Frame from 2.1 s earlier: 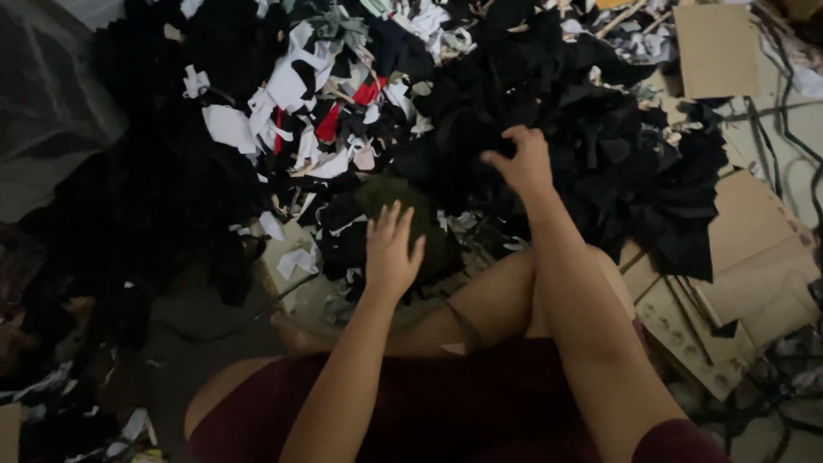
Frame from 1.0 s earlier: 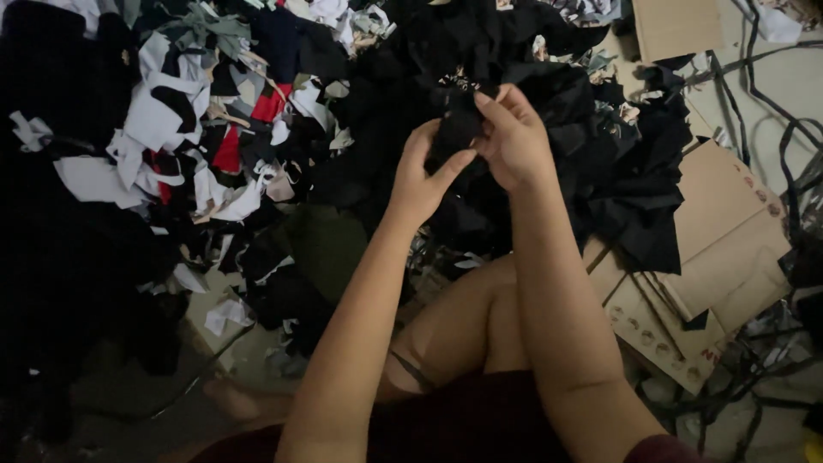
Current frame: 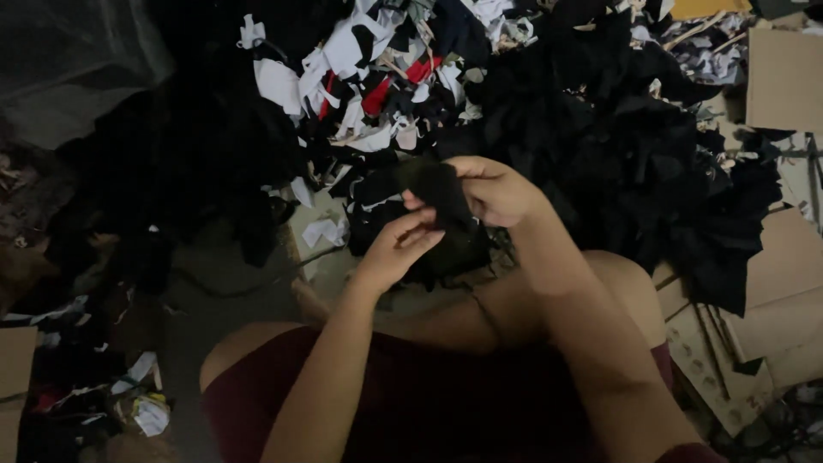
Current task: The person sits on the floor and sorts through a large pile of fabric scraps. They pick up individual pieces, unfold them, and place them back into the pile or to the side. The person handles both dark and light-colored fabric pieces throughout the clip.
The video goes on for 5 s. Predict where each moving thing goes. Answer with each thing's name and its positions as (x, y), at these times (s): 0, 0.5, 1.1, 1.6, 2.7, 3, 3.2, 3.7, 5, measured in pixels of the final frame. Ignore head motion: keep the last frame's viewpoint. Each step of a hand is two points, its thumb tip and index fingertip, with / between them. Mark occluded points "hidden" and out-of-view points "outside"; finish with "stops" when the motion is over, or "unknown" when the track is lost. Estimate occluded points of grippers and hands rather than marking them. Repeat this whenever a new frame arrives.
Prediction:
black fabric scrap: (440, 193) (415, 198) (415, 190) (430, 201) (391, 208) (391, 203) (384, 195) (377, 215) (371, 211)
left hand: (443, 233)/(440, 213) (421, 212)/(409, 191) (428, 219)/(427, 210) (432, 256)/(406, 263) (373, 193)/(381, 174) (404, 202)/(396, 187) (385, 189)/(383, 184) (357, 179)/(344, 187) (435, 196)/(401, 155)
right hand: (447, 192)/(423, 179) (409, 192)/(425, 164) (427, 144)/(415, 154) (434, 144)/(436, 139) (399, 186)/(394, 180) (401, 182)/(402, 183) (390, 181)/(395, 175) (391, 254)/(403, 236) (544, 154)/(554, 143)

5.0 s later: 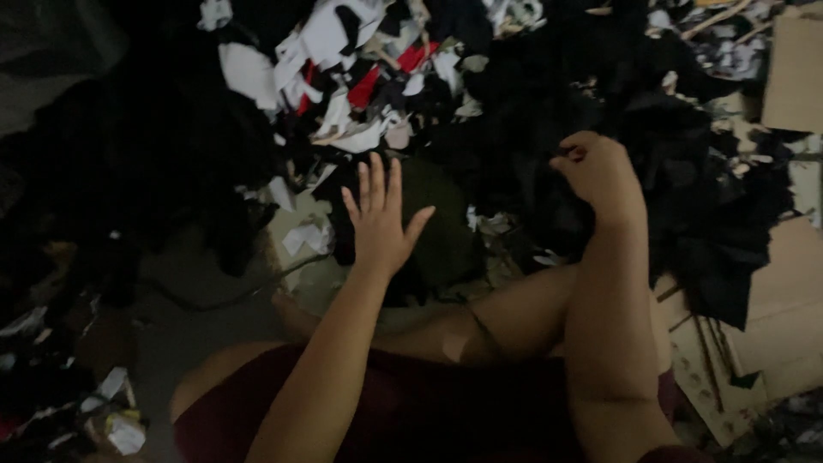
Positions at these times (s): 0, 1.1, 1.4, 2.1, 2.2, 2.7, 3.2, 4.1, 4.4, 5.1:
black fabric scrap: (556, 174) (580, 138) (541, 170) (450, 180) (442, 184) (429, 220) (391, 216) (394, 227) stops
left hand: (433, 208)/(395, 160) (580, 172)/(576, 189) (527, 228)/(516, 247) (437, 197)/(435, 199) (424, 183)/(431, 184) (456, 260)/(432, 248) (412, 278)/(410, 250) (398, 225)/(387, 190) (400, 229)/(380, 191) (389, 225)/(382, 194)
right hand: (553, 160)/(564, 146) (642, 100)/(659, 80) (584, 108)/(600, 72) (469, 163)/(467, 128) (457, 169)/(455, 132) (432, 165)/(433, 146) (404, 202)/(398, 170) (404, 197)/(390, 181) (397, 208)/(384, 178) (390, 219)/(392, 174)

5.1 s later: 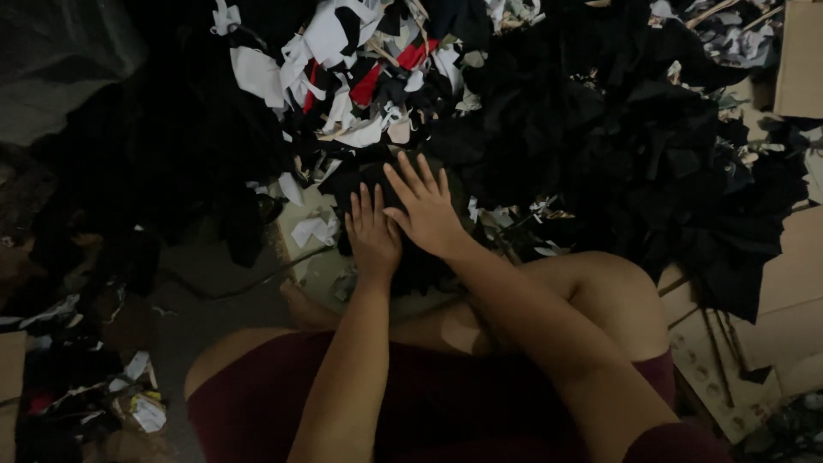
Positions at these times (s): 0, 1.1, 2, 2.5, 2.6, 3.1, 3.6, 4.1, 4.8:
long black fabric scrap: hidden (519, 171) (524, 130) (537, 120) (532, 118) (406, 166) (387, 222) (410, 228) (422, 230)
left hand: (385, 217)/(377, 187) (529, 172)/(512, 152) (526, 146)/(500, 118) (547, 100)/(536, 98) (547, 83)/(535, 80) (322, 135)/(305, 134) (326, 232)/(316, 225) (352, 256)/(357, 245) (360, 264)/(367, 256)
right hand: (384, 209)/(384, 166) (533, 151)/(544, 141) (546, 130)/(543, 128) (535, 130)/(536, 99) (527, 128)/(533, 116) (474, 184)/(475, 170) (436, 214)/(450, 180) (466, 206)/(470, 182) (480, 207)/(484, 197)

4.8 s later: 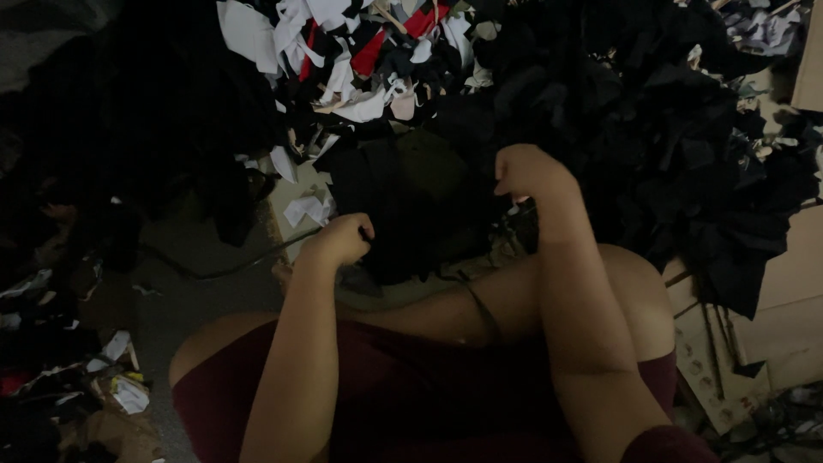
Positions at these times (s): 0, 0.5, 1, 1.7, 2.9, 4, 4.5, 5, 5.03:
long black fabric scrap: (432, 213) (423, 218) (413, 217) (393, 163) (419, 187) (437, 235) (419, 241) (425, 235) (425, 235)
left hand: (367, 247)/(374, 239) (365, 249)/(367, 240) (385, 204)/(398, 195) (295, 154)/(295, 128) (375, 210)/(365, 197) (375, 257)/(361, 251) (388, 254)/(361, 229) (388, 248)/(372, 224) (387, 248)/(371, 225)
right hand: (494, 192)/(497, 182) (480, 198)/(487, 192) (423, 242)/(426, 190) (448, 195)/(441, 182) (464, 139)/(488, 123) (503, 214)/(507, 195) (442, 227)/(459, 221) (472, 224)/(484, 218) (474, 224)/(486, 220)

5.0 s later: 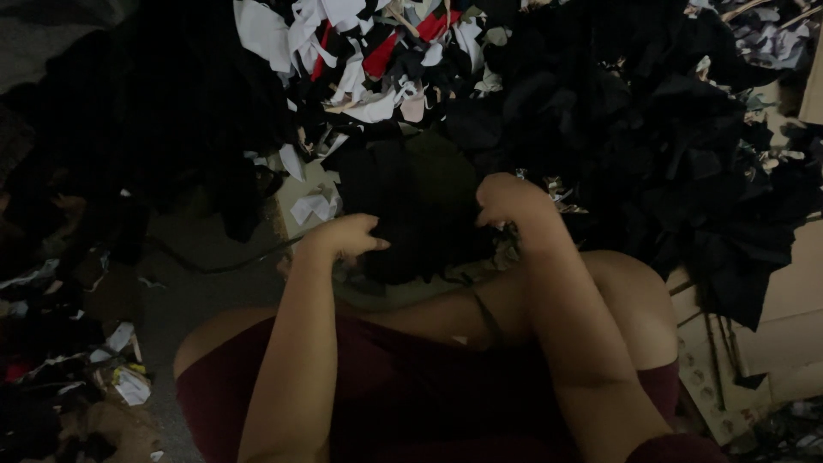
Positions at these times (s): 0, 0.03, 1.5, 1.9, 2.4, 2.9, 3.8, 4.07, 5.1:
long black fabric scrap: (430, 234) (429, 235) (413, 222) (413, 222) (413, 222) (413, 222) hidden hidden hidden
bunch of white and black scraps: (374, 102) (374, 102) (374, 102) (374, 102) (374, 102) (374, 102) (374, 102) (372, 77) outside
left hand: (393, 245)/(378, 222) (392, 246)/(376, 223) (401, 200)/(395, 162) (404, 188)/(393, 154) (407, 185)/(395, 153) (410, 186)/(388, 152) (384, 139)/(365, 109) (381, 128)/(361, 97) (375, 126)/(341, 94)
right hand: (476, 225)/(488, 219) (478, 225)/(490, 221) (405, 197)/(411, 160) (415, 186)/(426, 149) (411, 182)/(422, 147) (410, 182)/(424, 146) (401, 132)/(417, 93) (397, 95)/(399, 67) outside

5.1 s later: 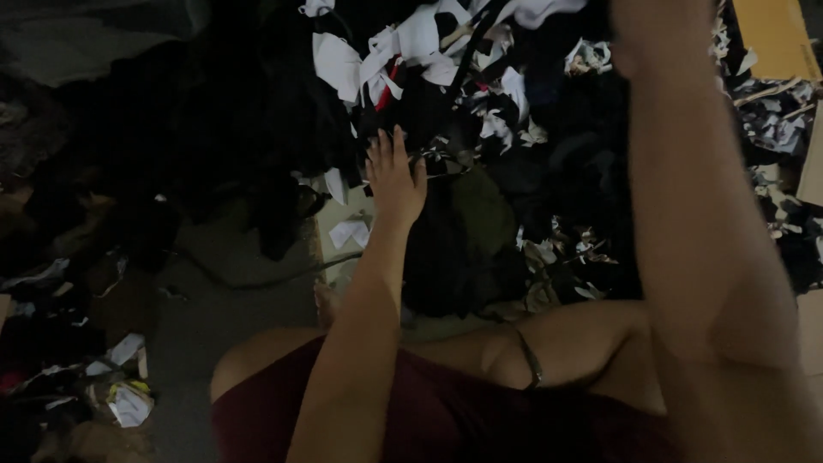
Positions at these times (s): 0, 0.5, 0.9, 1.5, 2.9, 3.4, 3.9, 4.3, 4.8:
bunch of white and black scraps: (540, 15) (559, 54) (577, 92) (627, 196) hidden hidden hidden hidden hidden
small pale pink fabric scrap: hidden hidden hidden hidden (460, 245) (453, 251) (448, 231) (456, 240) (451, 246)
left hand: (421, 159)/(394, 126) (450, 181)/(403, 139) (450, 193)/(408, 154) (432, 267)/(404, 220) (454, 241)/(442, 229) (445, 242)/(447, 214) (428, 228)/(430, 219) (458, 257)/(446, 213) (461, 258)/(443, 216)
right hand: (534, 44)/(545, 3) (581, 74)/(590, 6) (691, 80)/outside (676, 160)/(709, 56) (475, 242)/(474, 214) (475, 240)/(473, 203) (492, 232)/(487, 213) (485, 231)/(474, 212) (469, 197)/(463, 196)

